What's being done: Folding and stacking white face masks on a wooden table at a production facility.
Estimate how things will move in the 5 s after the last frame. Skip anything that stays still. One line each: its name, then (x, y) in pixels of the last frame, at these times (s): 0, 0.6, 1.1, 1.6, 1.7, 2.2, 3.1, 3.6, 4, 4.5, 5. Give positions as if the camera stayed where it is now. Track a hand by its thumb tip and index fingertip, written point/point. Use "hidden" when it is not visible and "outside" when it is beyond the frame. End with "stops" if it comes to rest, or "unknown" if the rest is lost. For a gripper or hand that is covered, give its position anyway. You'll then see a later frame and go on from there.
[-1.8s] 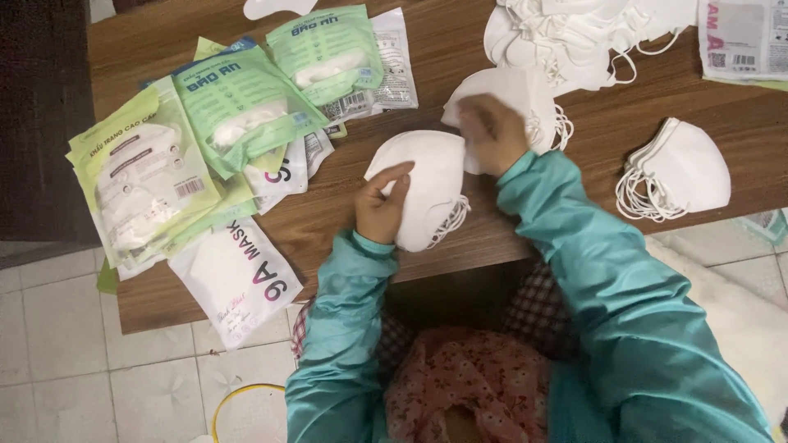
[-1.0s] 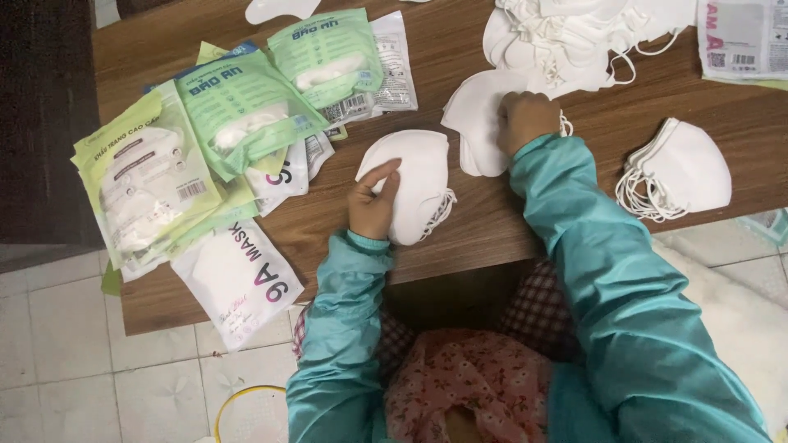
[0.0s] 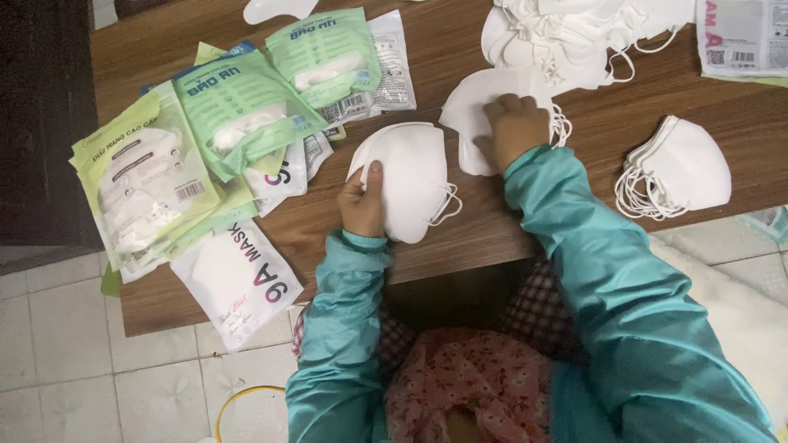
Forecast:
white face mask: (483, 113) (479, 117) (406, 174) (400, 154) (401, 148) (403, 171) (411, 184) (405, 186) hidden hidden hidden
white face mask: hidden hidden (498, 111) (498, 111) (498, 111) (498, 111) (485, 114) (457, 132) (407, 194) stops
white face mask: hidden hidden hidden hidden hidden hidden hidden hidden (496, 116) (485, 117) (491, 98)
left hand: (373, 164)/(379, 163) (375, 164)/(381, 164) (365, 162)/(369, 159) (360, 161)/(370, 159) (358, 160)/(366, 156) (349, 161)/(365, 153) (379, 171)/(384, 154) (373, 161)/(376, 153) stops
right hand: (481, 140)/(487, 111) (500, 114)/(499, 109) (433, 162)/(430, 156) (419, 168)/(432, 128) (418, 160)/(440, 121) (426, 169)/(427, 155) (488, 136)/(495, 107) (468, 135)/(468, 117) (421, 191)/(421, 173) (493, 135)/(501, 108) (519, 93)/(516, 84)

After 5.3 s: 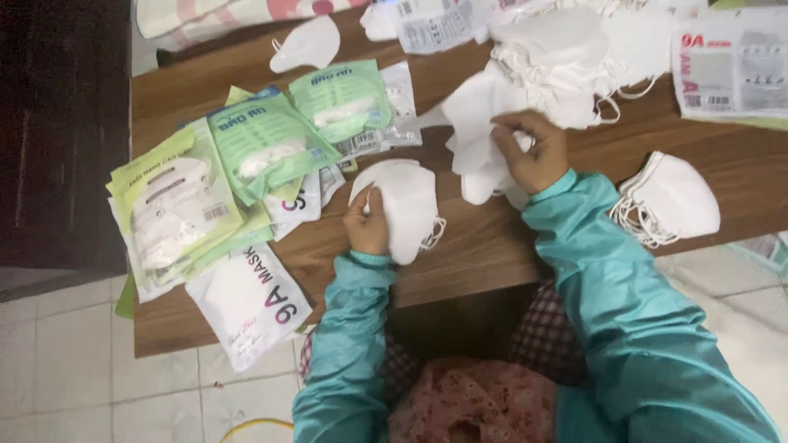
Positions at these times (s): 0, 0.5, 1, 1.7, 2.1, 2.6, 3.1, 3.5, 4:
stack of white face masks: (400, 208) (399, 209) (408, 216) (414, 213) (417, 214) (411, 214) (409, 216) (414, 218) (417, 215)
white face mask: (474, 117) (440, 168) (411, 212) (418, 213) (421, 215) (416, 215) hidden hidden hidden
white face mask: hidden hidden (489, 149) (489, 149) (482, 153) (473, 121) (438, 163) (420, 197) (422, 191)
left hand: (374, 189)/(376, 183) (373, 187)/(375, 180) (377, 193)/(387, 187) (383, 191)/(388, 184) (391, 196)/(392, 178) (384, 196)/(395, 183) (384, 193)/(392, 182) (386, 189)/(387, 190) (386, 191)/(389, 192)
right hand: (497, 129)/(493, 120) (477, 162)/(475, 156) (428, 203)/(427, 200) (473, 166)/(475, 147) (489, 169)/(487, 154) (507, 123)/(507, 114) (466, 157)/(464, 152) (429, 200)/(424, 196) (483, 172)/(483, 145)

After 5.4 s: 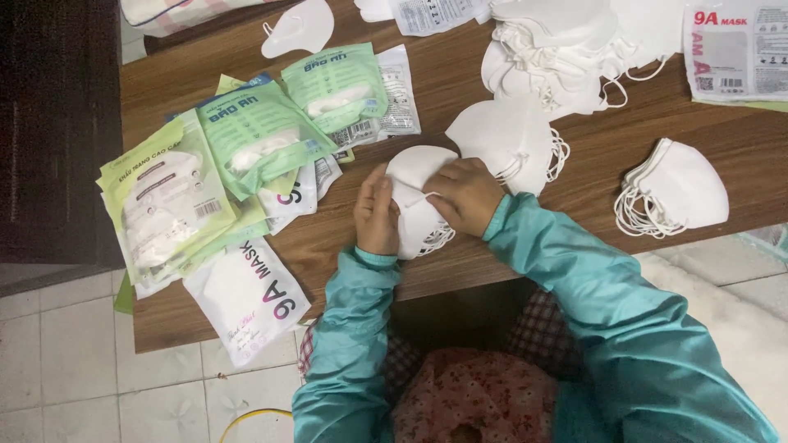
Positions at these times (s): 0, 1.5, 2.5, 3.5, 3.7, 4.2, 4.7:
stack of white face masks: (419, 203) (427, 202) (424, 200) (359, 195) (421, 210) (422, 210) (432, 236)
white face mask: (421, 182) (426, 199) (429, 196) (451, 203) (428, 206) (426, 206) hidden
left hand: (388, 178)/(388, 163) (381, 181)/(389, 170) (383, 182)/(383, 180) (343, 184)/(345, 177) (380, 190)/(384, 180) (390, 193)/(393, 183) (430, 203)/(427, 192)
right hand: (429, 196)/(427, 192) (438, 167)/(442, 147) (446, 150)/(439, 146) (464, 156)/(451, 156) (450, 158)/(438, 159) (447, 161)/(436, 162) (423, 216)/(422, 197)

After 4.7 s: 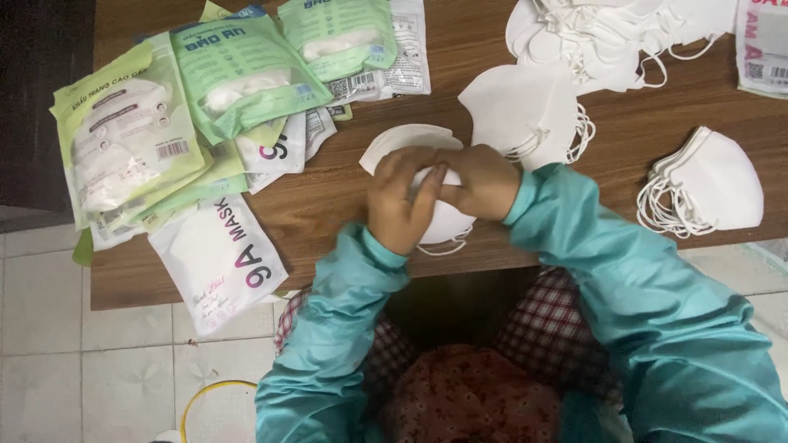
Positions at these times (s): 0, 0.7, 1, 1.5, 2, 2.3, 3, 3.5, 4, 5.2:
stack of white face masks: (437, 207) (428, 190) (444, 190) (384, 143) (406, 154) (408, 157) (410, 158) (405, 154) (405, 154) (410, 163)
white face mask: (520, 108) (520, 108) (520, 108) (520, 108) (520, 108) (520, 108) (505, 102) (497, 114) (489, 124) (439, 132)
left hand: (441, 164)/(439, 151) (495, 196)/(490, 185) (425, 161)/(433, 160) (346, 134)/(354, 123) (372, 142)/(377, 130) (374, 145)/(382, 134) (375, 144)/(382, 133) (371, 140)/(377, 129) (373, 141)/(379, 133) (386, 143)/(391, 132)
right hand: (427, 185)/(428, 165) (445, 182)/(432, 137) (442, 180)/(446, 163) (509, 123)/(528, 62) (506, 118)/(532, 62) (516, 112)/(542, 49) (515, 115)/(548, 46) (521, 109)/(539, 63) (540, 84)/(539, 82) (482, 96)/(480, 90)

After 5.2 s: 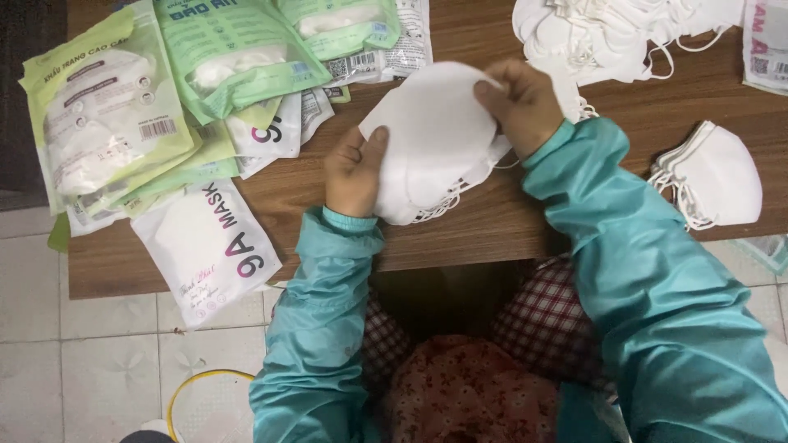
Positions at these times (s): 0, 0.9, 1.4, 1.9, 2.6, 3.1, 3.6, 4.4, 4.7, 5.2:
stack of white face masks: (406, 158) (412, 147) (410, 148) (410, 154) (419, 162) (407, 178) (408, 179) (396, 178) (393, 179) (355, 144)
white face mask: (443, 126) (415, 144) (414, 146) hidden hidden hidden hidden hidden hidden hidden
white face mask: hidden (486, 128) (491, 116) (453, 120) (422, 162) hidden hidden hidden hidden hidden
left hand: (382, 135)/(386, 124) (372, 132)/(377, 120) (375, 134)/(380, 122) (377, 132)/(382, 122) (386, 153)/(391, 154) (375, 175)/(385, 173) (373, 179)/(381, 168) (355, 167)/(364, 161) (351, 168)/(356, 159) (307, 142)/(309, 127)
right hand: (481, 89)/(480, 83) (479, 97)/(466, 89) (507, 112)/(514, 72) (495, 78)/(495, 72) (485, 2)/outside unknown

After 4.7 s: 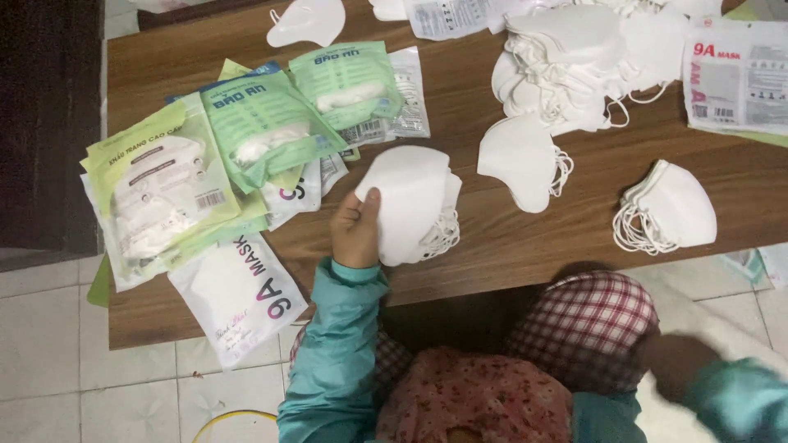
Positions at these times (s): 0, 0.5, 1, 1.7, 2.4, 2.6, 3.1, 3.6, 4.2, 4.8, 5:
stack of white face masks: (406, 202) (375, 175) (338, 171) (390, 185) (412, 186) (419, 199) (428, 198) stops
small pile of white face masks: (441, 221) (441, 221) (426, 220) (523, 158) (539, 141) stops
white face mask: hidden hidden (423, 203) (515, 152) (492, 147) (439, 185) (430, 196) stops
left hand: (370, 195)/(373, 186) (336, 175)/(335, 162) (299, 180)/(300, 165) (356, 182)/(357, 168) (382, 182)/(385, 173) (390, 184)/(393, 176) (398, 188)/(400, 181) stops
right hand: (675, 362)/(669, 353) (581, 417)/(571, 403) (432, 205)/(474, 168) (520, 157)/(551, 101) (530, 130)/(529, 125) (480, 156)/(478, 155) (459, 172)/(459, 173) (516, 166)/(540, 113) (515, 165)/(544, 122) (533, 148)/(546, 118) (537, 147)/(546, 125)

